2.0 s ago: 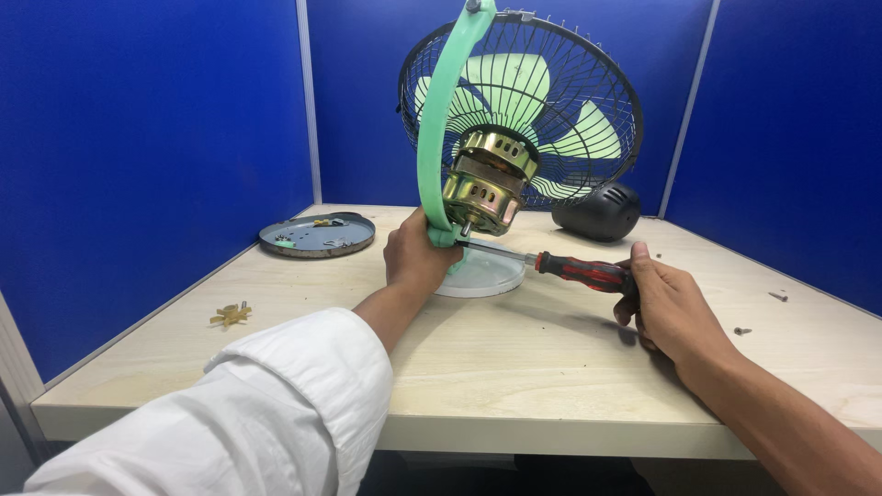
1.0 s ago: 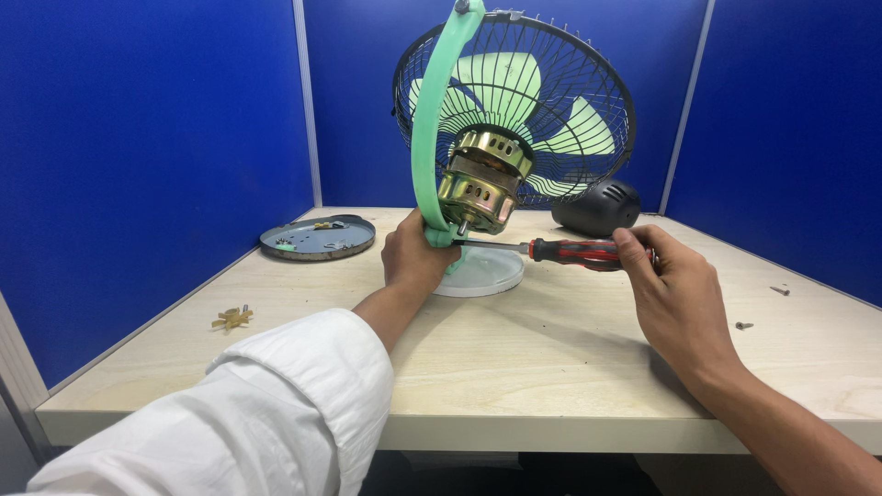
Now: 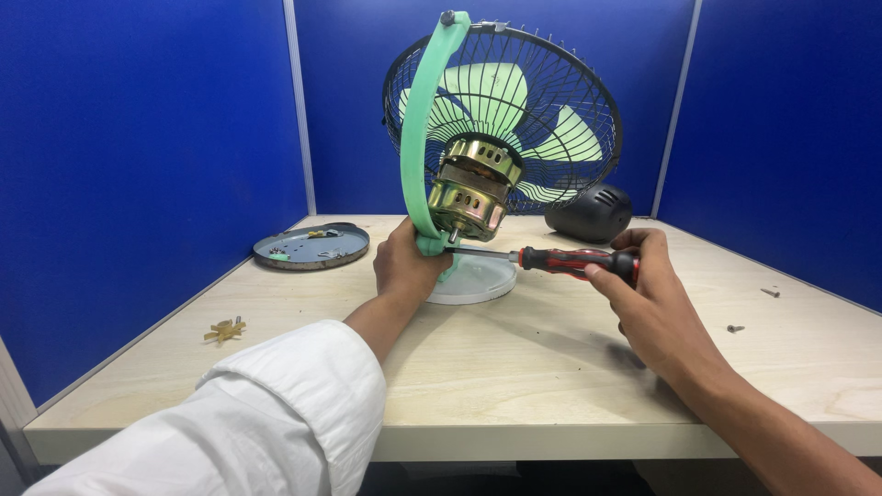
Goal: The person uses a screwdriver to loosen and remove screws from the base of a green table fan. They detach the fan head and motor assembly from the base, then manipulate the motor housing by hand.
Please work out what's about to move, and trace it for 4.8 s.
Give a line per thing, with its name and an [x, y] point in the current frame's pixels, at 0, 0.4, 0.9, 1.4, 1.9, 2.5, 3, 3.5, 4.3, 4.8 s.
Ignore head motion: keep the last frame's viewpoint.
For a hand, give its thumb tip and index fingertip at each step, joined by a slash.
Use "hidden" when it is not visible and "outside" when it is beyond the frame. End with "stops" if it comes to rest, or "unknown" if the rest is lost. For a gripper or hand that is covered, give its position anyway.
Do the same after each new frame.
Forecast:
red and black screwdriver: [549, 260] [550, 268] [549, 265] [548, 263] [548, 279] [550, 277] [550, 277] [545, 275] stops
right hand: [590, 260]/[607, 250] [595, 255]/[616, 294] [595, 257]/[620, 301] [605, 250]/[608, 276] [586, 263]/[597, 310] [576, 281]/[597, 277] [595, 260]/[599, 307] [581, 276]/[593, 295] [584, 271]/[605, 303] [583, 272]/[606, 309]

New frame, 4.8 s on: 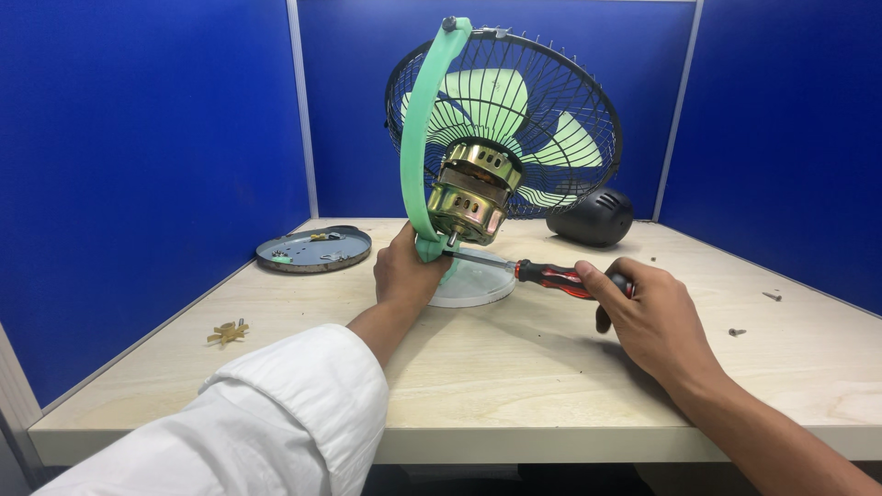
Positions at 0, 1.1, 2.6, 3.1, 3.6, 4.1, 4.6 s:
right hand: [582, 275]/[605, 312] [563, 290]/[577, 277] [581, 274]/[597, 309] [588, 267]/[595, 309] [579, 277]/[596, 311] stops

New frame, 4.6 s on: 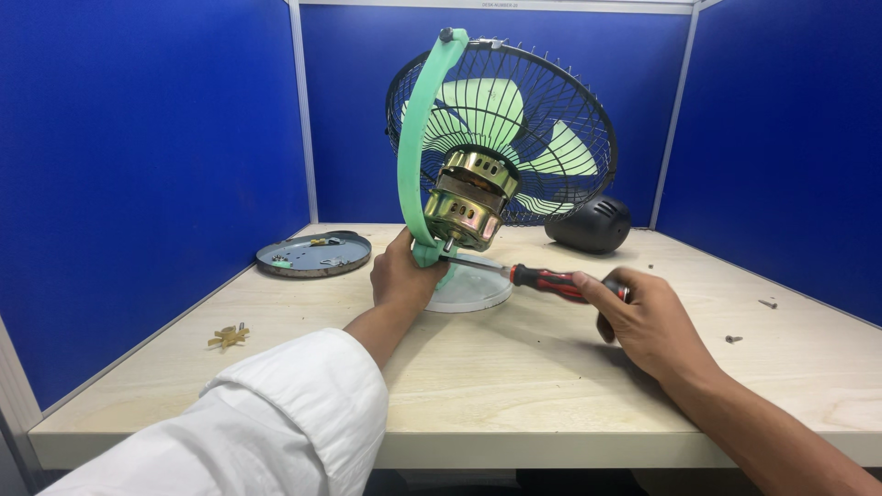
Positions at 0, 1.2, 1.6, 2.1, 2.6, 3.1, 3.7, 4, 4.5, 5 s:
red and black screwdriver: [539, 280] [540, 279] [542, 274] [538, 280] [545, 280] [542, 309] [506, 319] stops
left hand: [451, 263]/[431, 233] [449, 263]/[414, 253] [452, 265]/[414, 257] [453, 275]/[417, 243] stops
right hand: [580, 285]/[599, 315] [589, 279]/[603, 314] [599, 267]/[603, 315] [611, 259]/[607, 336] [582, 276]/[586, 284] [587, 294]/[585, 309] [471, 267]/[471, 258] [275, 287]/[249, 289] [267, 325]/[225, 325] [268, 305]/[273, 301]

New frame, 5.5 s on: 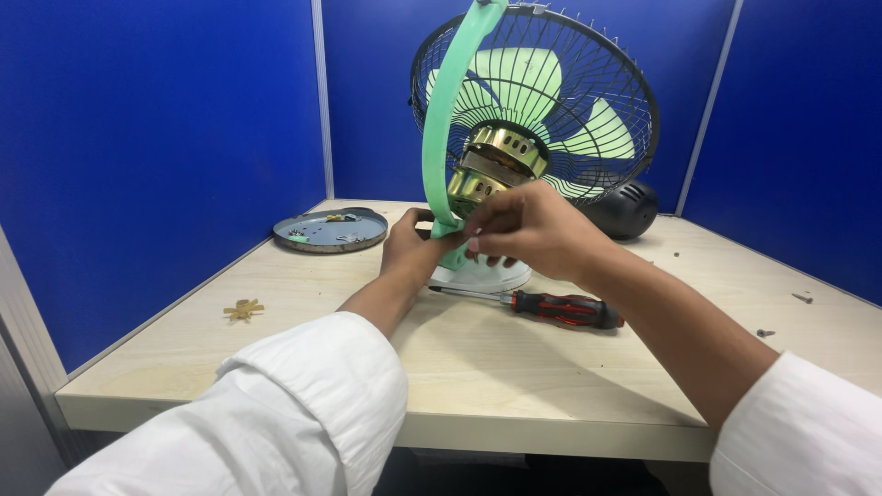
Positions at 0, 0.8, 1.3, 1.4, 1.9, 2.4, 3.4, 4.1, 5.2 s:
small metal screw: hidden [479, 276] [478, 255] [475, 257] hidden hidden hidden hidden hidden
left hand: [468, 235]/[443, 221] [465, 257]/[439, 244] [465, 273]/[457, 225] [468, 275]/[461, 224] [465, 275]/[463, 237] [469, 275]/[463, 237] [462, 275]/[437, 265] [480, 275]/[442, 255] [484, 272]/[447, 256]
right hand: [472, 245]/[467, 239] [491, 272]/[492, 267] [489, 256]/[486, 259] [490, 260]/[486, 260] [484, 270]/[486, 266] [481, 268]/[483, 263] [478, 263]/[484, 265] [481, 266]/[480, 262] [484, 254]/[484, 266]

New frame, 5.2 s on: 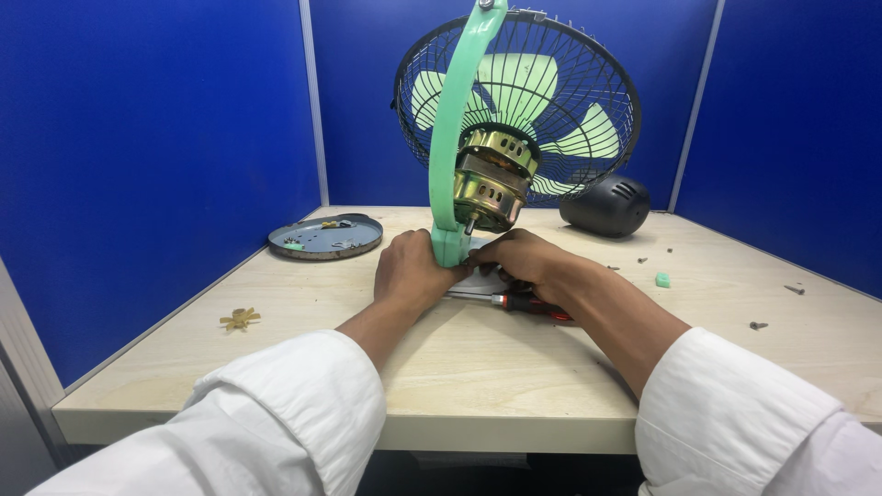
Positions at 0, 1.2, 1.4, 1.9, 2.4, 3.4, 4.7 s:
red and black screwdriver: [521, 302] [570, 284] [569, 285] [567, 276] [563, 275] stops
left hand: [473, 272]/[436, 258] [462, 272]/[433, 258] [462, 274]/[432, 259] [460, 275]/[434, 261] [454, 269]/[424, 256] stops
right hand: [473, 255]/[474, 266] [578, 304]/[581, 293] [578, 303]/[579, 294] [575, 294]/[580, 274] [598, 275]/[596, 254] [601, 258]/[616, 306] [580, 283]/[597, 277]

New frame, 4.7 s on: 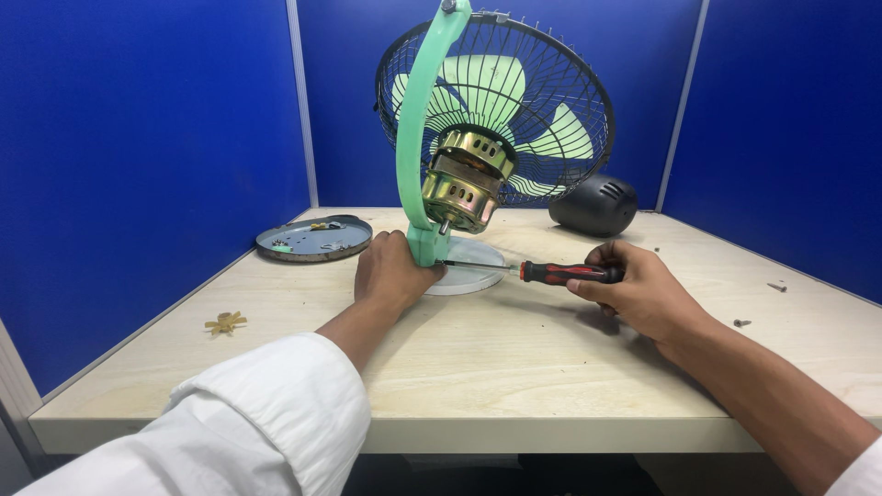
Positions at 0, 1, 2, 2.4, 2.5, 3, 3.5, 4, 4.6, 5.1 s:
right hand: [567, 283]/[585, 277] [555, 301]/[573, 282] [574, 272]/[594, 280] [575, 272]/[600, 292] [573, 272]/[597, 295] [577, 268]/[596, 282] [565, 289]/[589, 270] [567, 282]/[588, 277] [569, 273]/[593, 292] [569, 268]/[588, 289]

